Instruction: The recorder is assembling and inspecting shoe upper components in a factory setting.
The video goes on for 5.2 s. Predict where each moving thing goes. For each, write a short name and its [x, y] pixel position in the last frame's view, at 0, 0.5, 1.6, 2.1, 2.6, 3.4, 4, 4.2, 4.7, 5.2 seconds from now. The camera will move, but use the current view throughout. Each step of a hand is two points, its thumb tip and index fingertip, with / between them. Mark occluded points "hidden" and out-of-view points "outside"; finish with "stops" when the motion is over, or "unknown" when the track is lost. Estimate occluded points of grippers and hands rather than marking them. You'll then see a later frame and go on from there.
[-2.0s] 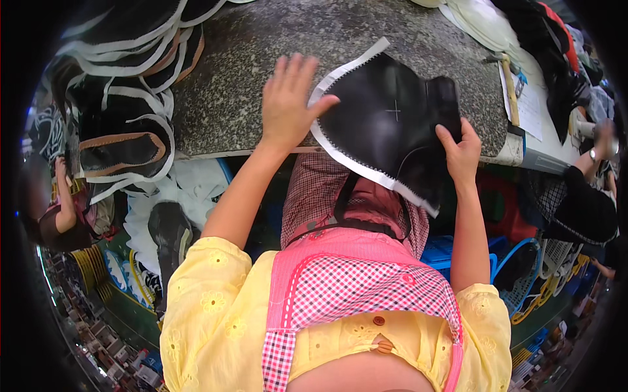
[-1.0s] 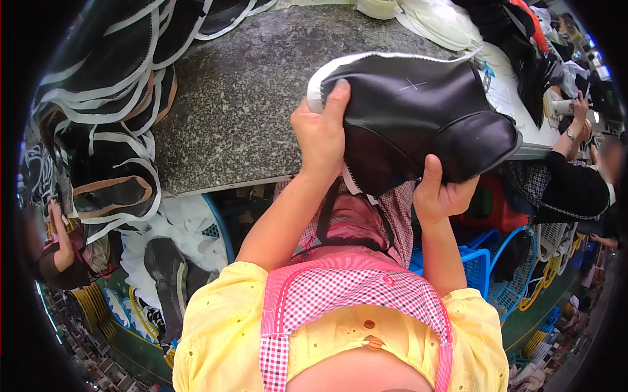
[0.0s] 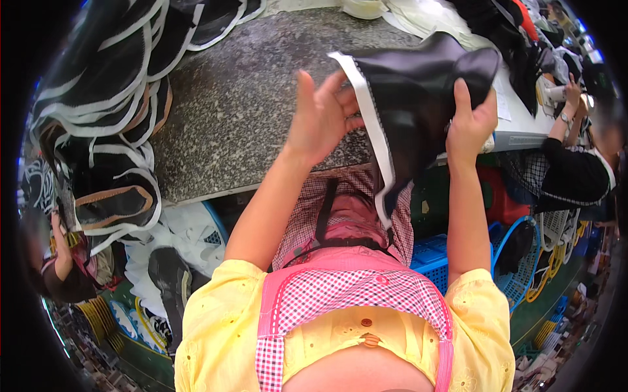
black leather shoe upper with white edging: [417, 108] [485, 136] hidden hidden hidden hidden hidden hidden hidden hidden
black leather shoe upper with white edging: hidden hidden hidden hidden outside [330, 118] [306, 146] [306, 150] [315, 142] [318, 138]
left hand: [321, 75]/[357, 70] [432, 202]/[447, 190] [235, 60]/[223, 23] unknown
right hand: [458, 81]/[468, 74] [533, 112]/[532, 111] [421, 143]/[425, 121] [331, 109]/[324, 85] [351, 55]/[356, 29] [431, 123]/[443, 99] [356, 104]/[358, 96] [355, 101]/[357, 96] [356, 104]/[359, 97] [349, 110]/[355, 92]

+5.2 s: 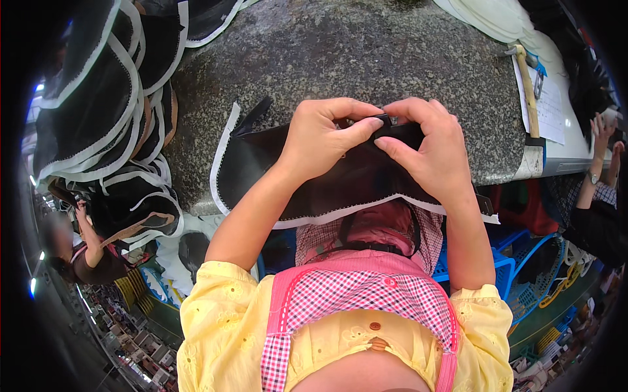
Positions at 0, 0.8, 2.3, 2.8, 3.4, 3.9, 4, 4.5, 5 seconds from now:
black leather shoe upper with white edging: [343, 176] [341, 178] [306, 157] [346, 155] [391, 100] [407, 99] [421, 108] stops
stack of white heel stiffeners: [486, 18] [486, 18] [486, 18] [486, 18] [486, 18] [486, 18] [486, 18] outside [517, 45]
left hand: [374, 124]/[374, 116] [375, 123]/[374, 109] [387, 140]/[377, 134] [366, 81]/[357, 84] [208, 153]/[177, 89] [357, 188]/[374, 149] [351, 191]/[368, 154] [446, 125]/[460, 96] [531, 84]/[537, 65]
right hand: [383, 142]/[393, 116] [381, 141]/[392, 133] [392, 131]/[402, 128] [503, 191]/[479, 116] [387, 146]/[367, 124] [510, 61]/[516, 52] [512, 38]/[523, 35] [497, 16]/[512, 22] [546, 84]/[543, 75]

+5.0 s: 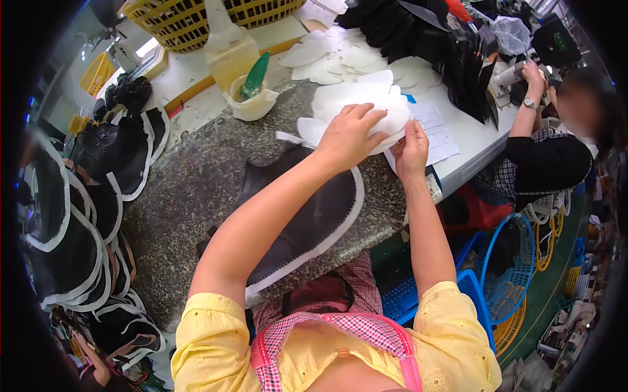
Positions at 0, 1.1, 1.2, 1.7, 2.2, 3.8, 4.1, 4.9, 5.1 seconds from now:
black leather shoe upper with white edging: [299, 220] [299, 220] [299, 220] [299, 220] [299, 220] [299, 220] [299, 220] [261, 250] [256, 244]
white notched heel stiffener: [368, 106] [227, 157] [251, 256] [250, 307] [248, 263] [251, 260] [247, 262] hidden hidden
left hand: [383, 138]/[383, 115] [190, 180]/[200, 169] [195, 258]/[211, 243] [232, 323]/[229, 315] [231, 280]/[229, 269] [253, 292]/[231, 265] [266, 307]/[234, 266] [228, 287]/[221, 275] [221, 275]/[211, 277]
right hand: [408, 120]/[404, 113] [400, 130]/[407, 124] [389, 178]/[371, 158] [275, 287]/[275, 276] [267, 251]/[282, 250] [265, 253]/[276, 241] [283, 291]/[252, 251] [244, 268]/[238, 265] [242, 261]/[237, 258]

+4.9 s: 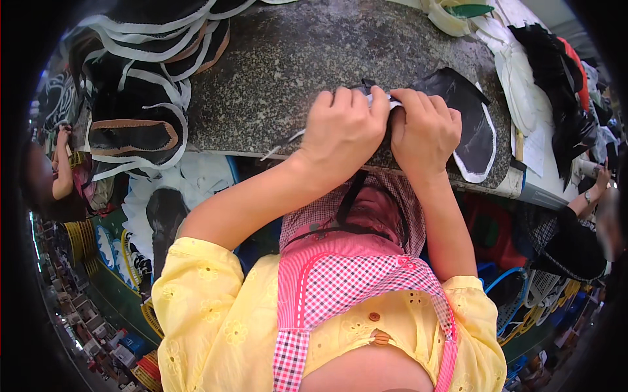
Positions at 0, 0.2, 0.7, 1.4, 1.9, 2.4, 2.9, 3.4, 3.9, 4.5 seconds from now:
black leather shoe upper with white edging: [402, 113] [403, 104] [376, 172] [427, 108] [420, 138] [405, 143] [407, 141] [403, 144] [410, 130] [397, 151]
left hand: [366, 113]/[371, 96] [377, 94]/[366, 88] [408, 127]/[379, 113] [446, 116]/[430, 59] [447, 120]/[441, 69] [438, 137]/[433, 83] [441, 124]/[430, 79] [438, 112]/[433, 89] [429, 83]/[419, 70] [405, 74]/[416, 86]
right hand: [398, 108]/[399, 99] [404, 100]/[407, 92] [424, 156]/[403, 135] [459, 115]/[453, 97] [460, 120]/[450, 105] [451, 101]/[433, 96] [449, 127]/[443, 107] [451, 99]/[438, 95] [432, 138]/[425, 121] [431, 135]/[423, 117]

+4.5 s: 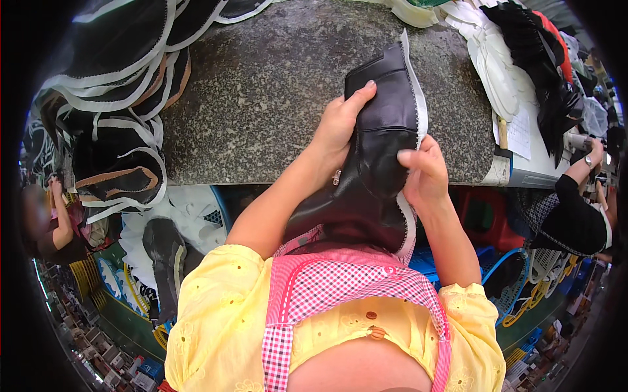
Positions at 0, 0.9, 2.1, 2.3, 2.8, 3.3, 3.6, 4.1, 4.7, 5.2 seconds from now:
black leather shoe upper with white edging: [373, 162] [376, 164] [348, 131] [319, 116] [327, 103] stops
white notched heel stiffener: hidden hidden [268, 148] [248, 102] [254, 105] stops
translucent white toe stiffener: hidden hidden hidden hidden hidden hidden hidden [206, 219] [239, 233] [194, 210]
translucent white toe stiffener: hidden hidden hidden hidden hidden hidden hidden [202, 219] [236, 234] [194, 213]
left hand: [370, 84]/[384, 93] [377, 84]/[381, 90] [341, 191]/[362, 150] [312, 161]/[335, 140] [195, 259]/[186, 251] [220, 241]/[214, 233] [215, 188]/[203, 196] [208, 231]/[195, 208] [216, 220]/[212, 216] [186, 253]/[184, 256]
right hand: [402, 147]/[393, 128] [391, 157]/[386, 134] [430, 109]/[435, 84] [414, 130]/[419, 94] [285, 234]/[265, 225] [252, 240]/[230, 233] [256, 240]/[236, 233] [209, 207]/[212, 187] [236, 202]/[237, 202] [273, 199]/[267, 191]

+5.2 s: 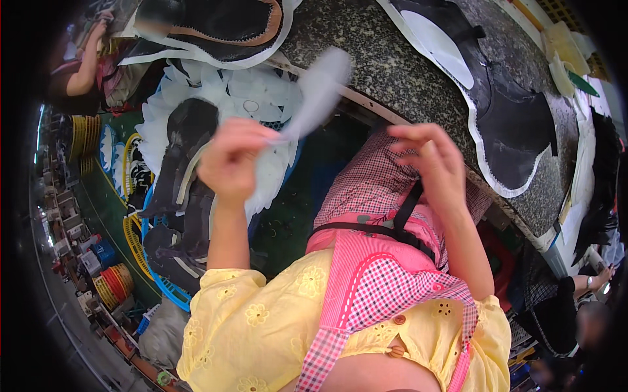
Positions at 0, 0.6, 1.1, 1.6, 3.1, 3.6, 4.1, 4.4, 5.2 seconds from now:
translucent white toe stiffener: [319, 93] [403, 206] [442, 175] [430, 219] [502, 166] [501, 165] [504, 159] [530, 178] [530, 178]
translucent white toe stiffener: [316, 96] [389, 199] [352, 156] hidden hidden hidden hidden hidden hidden
left hand: [263, 141]/[260, 142] [375, 194]/[376, 194] [294, 130]/[279, 125] [264, 135]/[266, 129] [491, 160]/[493, 153] [462, 185]/[489, 158] [463, 170]/[493, 154] [483, 192]/[504, 172] [208, 187]/[195, 173]
right hand: [429, 143]/[411, 130] [395, 223]/[395, 204] [471, 177]/[462, 183] [466, 201]/[467, 193] [520, 163]/[522, 164] [501, 190]/[522, 157] [524, 167]/[544, 138] [481, 207]/[509, 158] [375, 190]/[361, 170]

